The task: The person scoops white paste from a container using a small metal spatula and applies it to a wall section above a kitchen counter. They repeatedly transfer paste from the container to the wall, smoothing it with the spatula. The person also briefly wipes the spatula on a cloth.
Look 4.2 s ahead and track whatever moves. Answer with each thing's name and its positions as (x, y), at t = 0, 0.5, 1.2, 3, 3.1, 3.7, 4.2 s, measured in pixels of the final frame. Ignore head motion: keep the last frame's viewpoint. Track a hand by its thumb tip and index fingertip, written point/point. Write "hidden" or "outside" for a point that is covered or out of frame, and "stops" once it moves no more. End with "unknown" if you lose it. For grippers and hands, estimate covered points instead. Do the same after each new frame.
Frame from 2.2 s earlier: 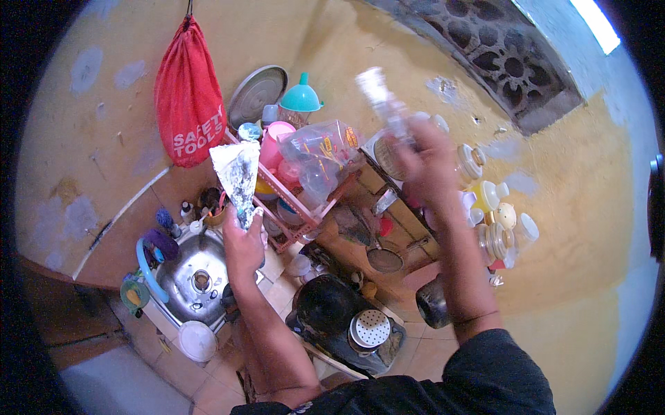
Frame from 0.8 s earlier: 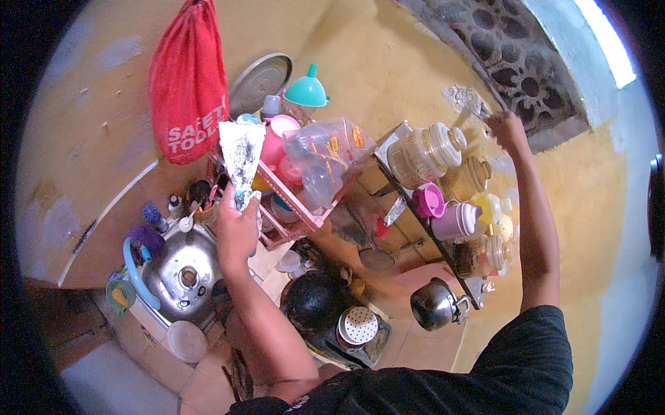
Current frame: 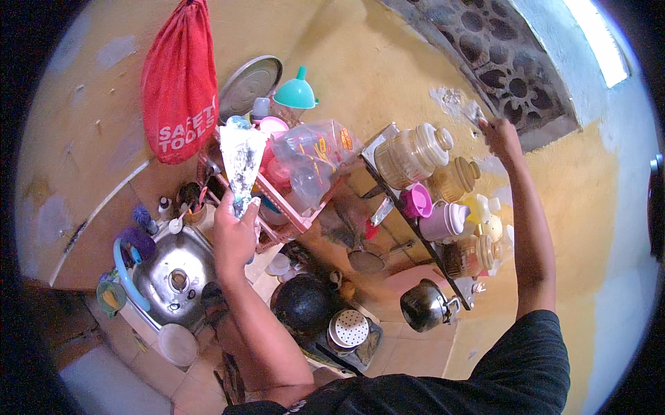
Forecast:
wide putty knife with blue-green handle: (241, 173) (251, 176) (248, 179) (351, 363) stops
small narrow metal spatula: (479, 118) (484, 133) (513, 146) (391, 374) (390, 373) (394, 363) (398, 354)
left hand: (256, 201)/(250, 189) (264, 206)/(261, 195) (263, 207)/(257, 195) (358, 379)/(351, 371) (359, 379)/(352, 372) (362, 381)/(357, 371) (358, 381)/(353, 378)
right hand: (476, 119)/(486, 136) (483, 131)/(493, 147) (512, 145)/(514, 160) (396, 386)/(390, 371) (396, 386)/(390, 371) (396, 375)/(395, 366) (399, 362)/(397, 356)

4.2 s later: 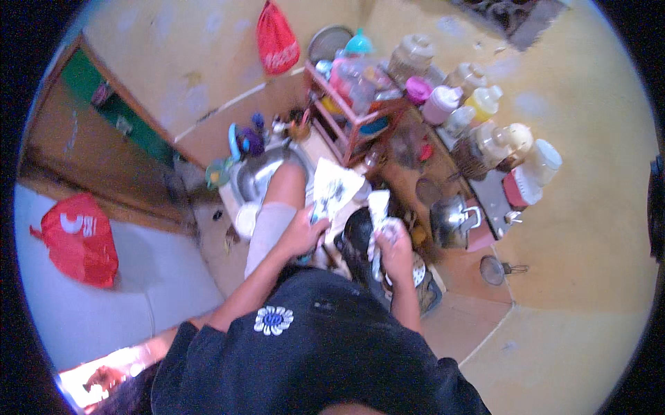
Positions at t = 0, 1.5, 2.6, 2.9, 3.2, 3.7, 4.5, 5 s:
wide putty knife with blue-green handle: (329, 197) (226, 269) (236, 248) (255, 235) (262, 235) (257, 233) stops
small narrow metal spatula: (378, 223) (362, 212) (265, 240) (277, 233) (273, 234) (268, 232) (268, 229) (273, 221)
left hand: (328, 220)/(327, 219) (234, 271)/(237, 274) (245, 257)/(235, 254) (259, 240)/(258, 240) (265, 240)/(266, 242) (265, 237)/(264, 239) (270, 233)/(266, 235) (265, 236)/(264, 238)
right hand: (376, 232)/(378, 228) (361, 213)/(359, 210) (265, 239)/(264, 241) (272, 231)/(278, 233) (264, 230)/(274, 234) (260, 233)/(266, 231) (256, 230)/(267, 229) (265, 224)/(270, 224)

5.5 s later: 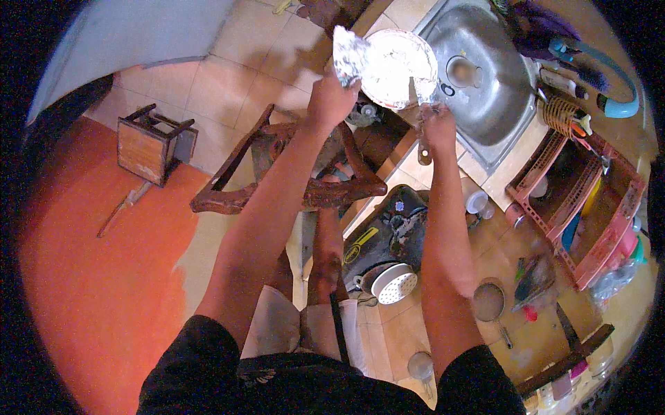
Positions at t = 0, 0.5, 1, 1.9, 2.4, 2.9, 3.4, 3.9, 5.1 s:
wide putty knife with blue-green handle: (348, 64) (355, 46) (358, 46) (367, 49) (368, 51) (367, 49) (369, 48) (354, 51) (403, 105)
small narrow metal spatula: (424, 116) (436, 126) (426, 126) (431, 93) (431, 59) (427, 50) (413, 79) (413, 102) (409, 119)
left hand: (358, 81)/(341, 70) (365, 70)/(347, 48) (363, 69)/(347, 48) (364, 74)/(355, 59) (365, 75)/(356, 63) (364, 74)/(355, 61) (367, 73)/(357, 59) (365, 70)/(347, 51) (393, 131)/(393, 116)
right hand: (422, 108)/(427, 109) (431, 129)/(436, 132) (423, 119)/(422, 131) (424, 80)/(428, 86) (430, 59)/(441, 61) (426, 53)/(431, 46) (408, 85)/(415, 64) (416, 99)/(412, 92) (407, 114)/(403, 110)

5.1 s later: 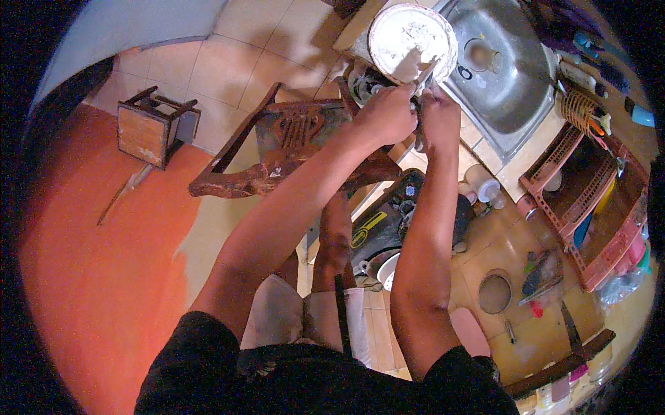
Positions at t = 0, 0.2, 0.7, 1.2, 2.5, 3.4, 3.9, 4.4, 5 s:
wide putty knife with blue-green handle: (422, 83) (420, 85) (399, 70) (413, 70) (421, 82) (405, 67) (380, 63) (372, 62) (373, 51)
small narrow metal spatula: (427, 99) (425, 98) (444, 95) (432, 66) (431, 96) (454, 99) (464, 110) (474, 133) (482, 139)
left hand: (410, 111)/(410, 95) (409, 111)/(410, 94) (395, 92)/(390, 79) (410, 90)/(408, 82) (415, 105)/(414, 95) (395, 86)/(390, 49) (375, 63)/(343, 45) (372, 57)/(347, 24) (376, 48)/(354, 23)
right hand: (426, 93)/(421, 89) (424, 97)/(419, 90) (443, 97)/(445, 93) (427, 73)/(437, 54) (424, 106)/(432, 83) (444, 113)/(457, 100) (456, 124)/(465, 115) (468, 143)/(479, 135) (469, 135)/(478, 134)

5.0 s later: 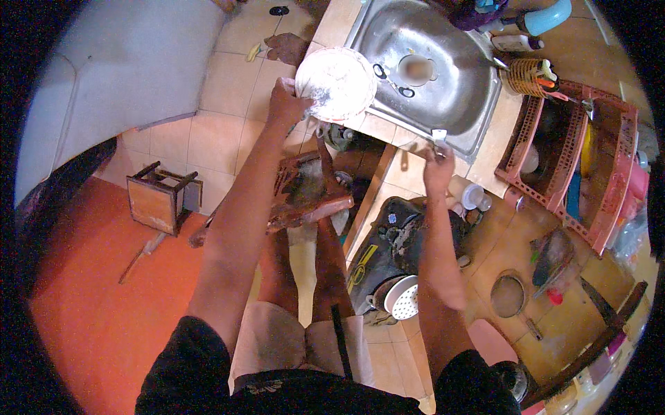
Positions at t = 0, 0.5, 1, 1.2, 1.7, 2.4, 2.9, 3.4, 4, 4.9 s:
wide putty knife with blue-green handle: (313, 103) (317, 117) (396, 97) (398, 98) (408, 101) (412, 99) (411, 97) (332, 110) (310, 120) (313, 108)
small narrow metal spatula: (439, 148) (438, 159) (438, 159) (438, 159) (438, 159) (438, 159) (438, 159) (438, 159) (438, 164) (438, 171)
round white paste container: (336, 84) (343, 91) (423, 62) (425, 64) (439, 64) (443, 57) (441, 56) (356, 79) (331, 96) (334, 89)
left hand: (313, 100)/(292, 84) (325, 109)/(321, 95) (402, 87)/(398, 73) (404, 87)/(401, 74) (416, 87)/(415, 72) (425, 80)/(419, 64) (426, 81)/(422, 64) (334, 104)/(330, 90) (311, 113)/(303, 96) (314, 119)/(286, 101)
right hand: (425, 149)/(435, 144) (488, 116)/(484, 112) (575, 39)/(555, 29) (523, 16)/(517, 18) (496, 12)/(488, 11) (469, 5)/(482, 5) (465, 5)/(476, 4) outside/(486, 8) (436, 117)/(445, 115) (435, 168)/(440, 166)

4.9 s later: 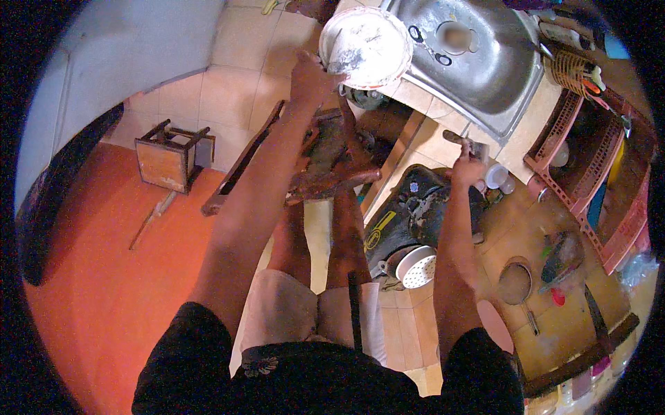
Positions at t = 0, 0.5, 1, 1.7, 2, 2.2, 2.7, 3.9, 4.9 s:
wide putty knife with blue-green handle: (341, 66) (334, 66) (349, 67) (359, 60) (356, 60) (357, 61) (347, 60) (359, 58) (361, 58)
small narrow metal spatula: (468, 146) (417, 91) (408, 50) (393, 51) (387, 49) (400, 67) (402, 58) (408, 64) (365, 79)
round white paste container: (365, 48) (366, 46) (373, 49) (378, 45) (374, 45) (377, 48) (368, 48) (379, 47) (385, 48)
left hand: (341, 78)/(309, 58) (339, 77)/(321, 72) (337, 77)/(334, 74) (345, 78)/(341, 75) (343, 77)/(341, 77) (343, 76)/(341, 74) (335, 75)/(331, 71) (346, 72)/(345, 69) (346, 75)/(341, 70)
right hand: (464, 142)/(469, 140) (416, 91)/(415, 93) (392, 45)/(403, 52) (385, 45)/(397, 57) (382, 41)/(396, 57) (394, 61)/(407, 71) (396, 51)/(404, 65) (394, 53)/(411, 62) (350, 65)/(363, 85)

